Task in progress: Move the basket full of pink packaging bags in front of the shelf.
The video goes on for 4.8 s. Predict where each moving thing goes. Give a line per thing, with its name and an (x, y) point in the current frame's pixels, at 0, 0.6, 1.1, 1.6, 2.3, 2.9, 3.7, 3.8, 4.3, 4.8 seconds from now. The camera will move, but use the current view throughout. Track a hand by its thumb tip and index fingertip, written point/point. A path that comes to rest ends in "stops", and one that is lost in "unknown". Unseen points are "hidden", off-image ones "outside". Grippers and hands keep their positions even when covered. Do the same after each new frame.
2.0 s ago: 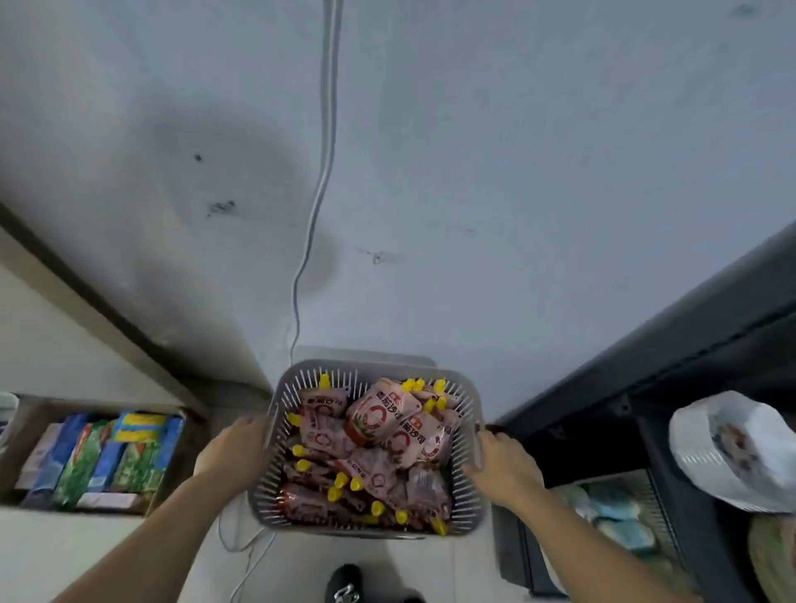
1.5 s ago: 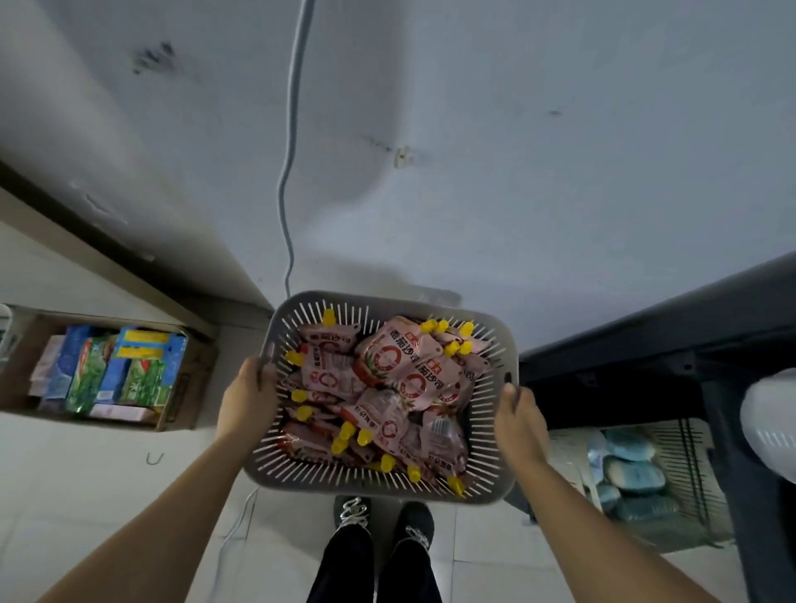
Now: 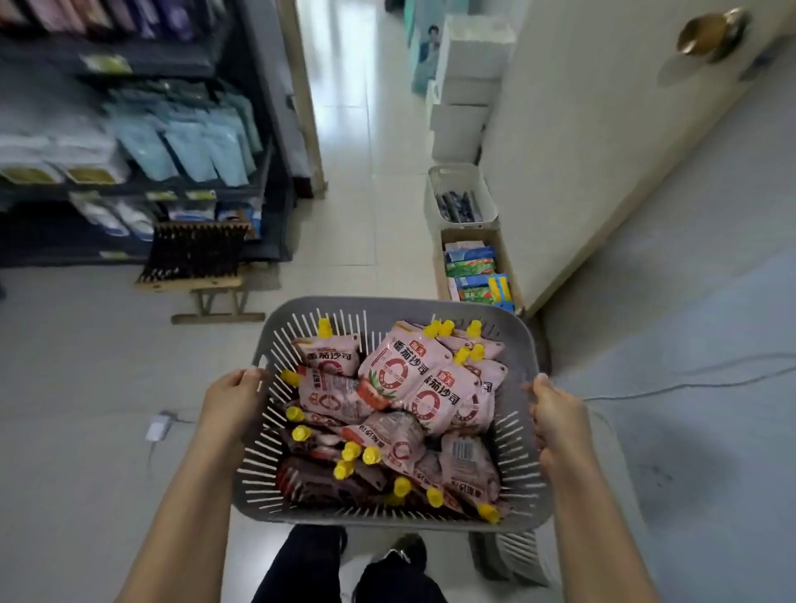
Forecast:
gray plastic basket: (392, 413) (188, 356) (85, 310) outside outside outside outside outside outside outside
left hand: (253, 371)/(273, 378) outside outside outside outside outside outside outside outside outside
right hand: (538, 373)/(517, 390) (257, 253)/(246, 273) (112, 188)/(105, 197) outside outside outside outside outside outside outside

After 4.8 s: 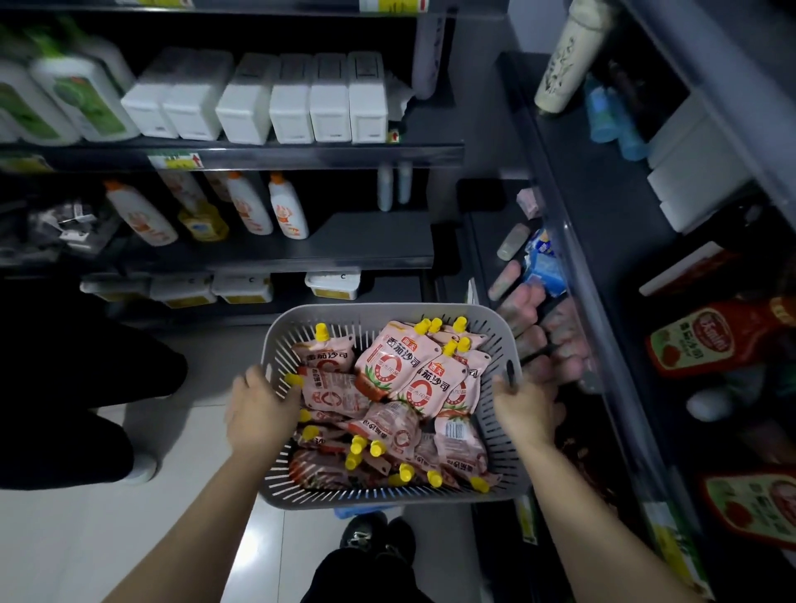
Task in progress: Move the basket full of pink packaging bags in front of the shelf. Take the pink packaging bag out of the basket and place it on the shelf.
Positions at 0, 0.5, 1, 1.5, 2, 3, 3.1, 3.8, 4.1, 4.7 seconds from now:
pink ketchup pouch: (392, 429) (400, 432) (398, 407) (389, 397) (386, 374) (531, 450) (582, 509) hidden hidden hidden
pink ketchup pouch: hidden (429, 462) (428, 432) (431, 438) (438, 401) (644, 483) (712, 555) hidden hidden hidden
left hand: (295, 385)/(261, 374) (381, 463)/(391, 427) (382, 400)/(378, 400) (372, 383)/(364, 364) (380, 356)/(374, 371) (534, 341)/(568, 365) (595, 366)/(629, 399) unknown
right hand: (501, 376)/(510, 384) (407, 489)/(422, 461) (438, 422)/(438, 410) (424, 460)/(427, 415) (449, 397)/(447, 391) (756, 472)/(748, 471) outside unknown

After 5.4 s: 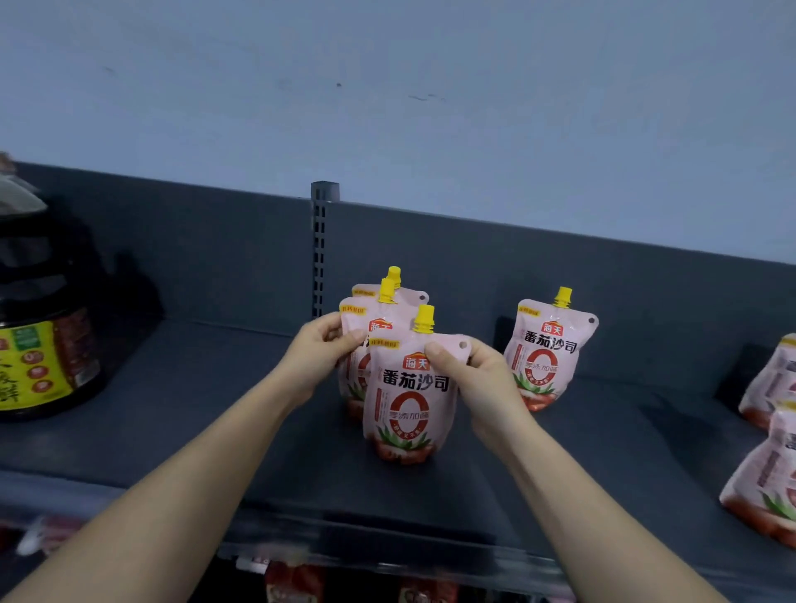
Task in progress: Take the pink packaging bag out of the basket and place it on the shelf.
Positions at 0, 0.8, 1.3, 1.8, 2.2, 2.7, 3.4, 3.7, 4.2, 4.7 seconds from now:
pink ketchup pouch: (412, 395) (379, 387) stops
left hand: (364, 334)/(372, 323) (356, 342)/(369, 327) (300, 342)/(297, 326) outside outside unknown
right hand: (426, 348)/(424, 338) (395, 367)/(392, 346) (373, 360)/(385, 310) outside/(97, 550) outside outside outside outside outside outside

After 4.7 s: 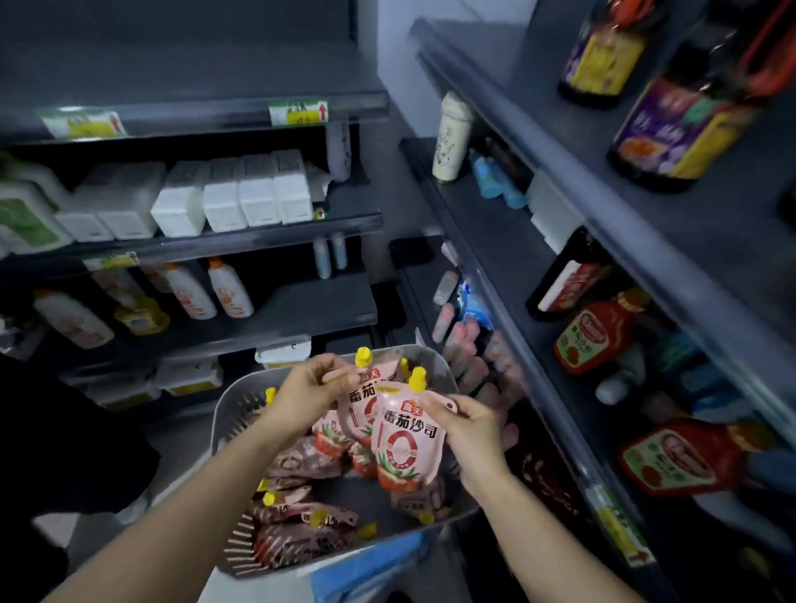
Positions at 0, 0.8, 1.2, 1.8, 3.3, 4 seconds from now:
pink ketchup pouch: (363, 400) outside hidden hidden hidden hidden
pink ketchup pouch: (408, 438) outside hidden hidden hidden hidden
left hand: (362, 379)/(356, 384) outside unknown
right hand: (418, 402)/(421, 406) outside unknown

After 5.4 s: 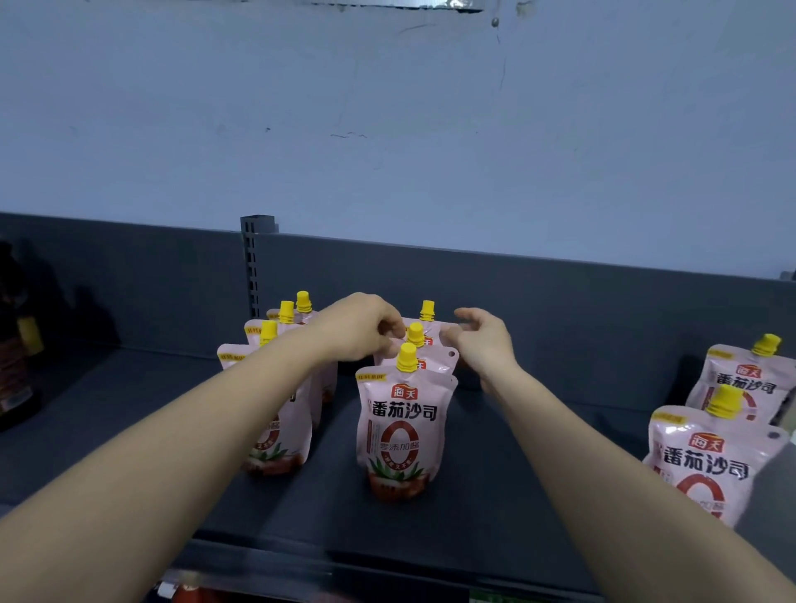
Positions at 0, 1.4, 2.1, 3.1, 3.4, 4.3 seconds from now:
pink ketchup pouch: (423, 363) hidden hidden hidden hidden (420, 380)
right hand: (447, 330)/(455, 312) outside outside outside outside outside

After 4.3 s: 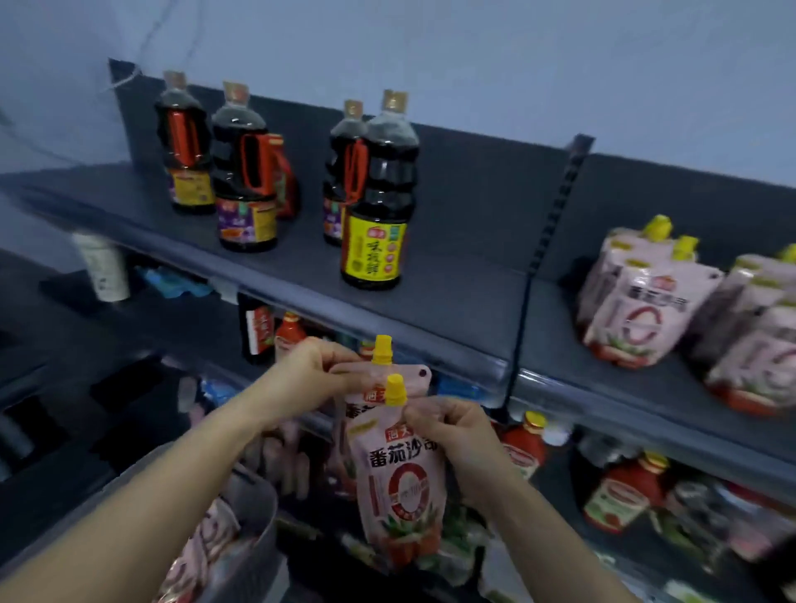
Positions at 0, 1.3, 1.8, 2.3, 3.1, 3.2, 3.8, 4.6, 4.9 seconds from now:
pink ketchup pouch: (367, 416) outside outside outside outside outside outside outside outside
pink ketchup pouch: (400, 482) outside outside outside outside outside outside outside outside
left hand: (375, 380)/(366, 384) outside outside outside outside outside outside outside outside
right hand: (399, 419)/(395, 421) outside outside outside outside outside outside outside outside

